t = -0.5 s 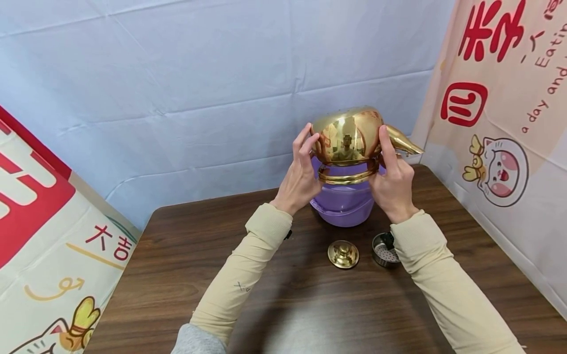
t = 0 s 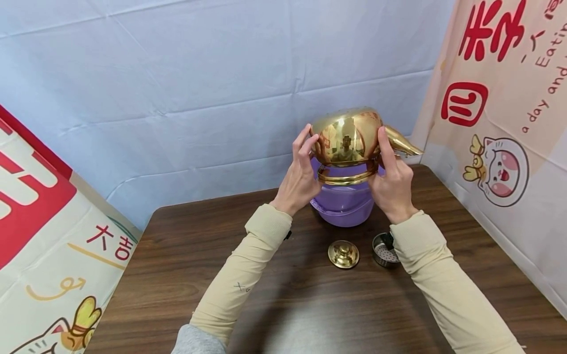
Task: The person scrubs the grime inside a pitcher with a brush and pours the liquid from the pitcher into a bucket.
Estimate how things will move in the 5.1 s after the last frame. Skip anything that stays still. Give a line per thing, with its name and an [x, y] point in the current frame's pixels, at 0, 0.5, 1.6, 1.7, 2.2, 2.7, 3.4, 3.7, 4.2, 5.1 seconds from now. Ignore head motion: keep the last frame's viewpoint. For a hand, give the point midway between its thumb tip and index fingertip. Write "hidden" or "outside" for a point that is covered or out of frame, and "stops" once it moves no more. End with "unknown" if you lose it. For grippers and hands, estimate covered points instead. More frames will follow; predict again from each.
gold metal teapot: [346, 141] [343, 144] [335, 150] [335, 150] [335, 151] [335, 152] [333, 154] [330, 158] [318, 167] [304, 182]
left hand: [319, 158] [322, 161] [320, 159] [320, 157] [320, 150] [321, 148] [314, 147] [311, 147] [301, 158] [287, 172]
right hand: [385, 145] [380, 151] [364, 149] [364, 147] [363, 143] [363, 141] [360, 141] [358, 141] [344, 145] [329, 162]

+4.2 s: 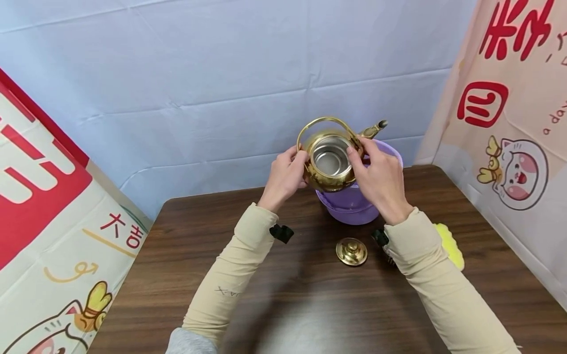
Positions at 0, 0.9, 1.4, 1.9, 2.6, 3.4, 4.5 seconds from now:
gold metal teapot: [331, 163] [317, 178] [306, 187] [298, 193] [286, 205] [281, 217] [284, 235]
left hand: [315, 154] [300, 167] [289, 174] [280, 180] [269, 191] [266, 206] [268, 223]
right hand: [358, 142] [343, 159] [332, 163] [322, 170] [311, 185] [303, 199] [304, 217]

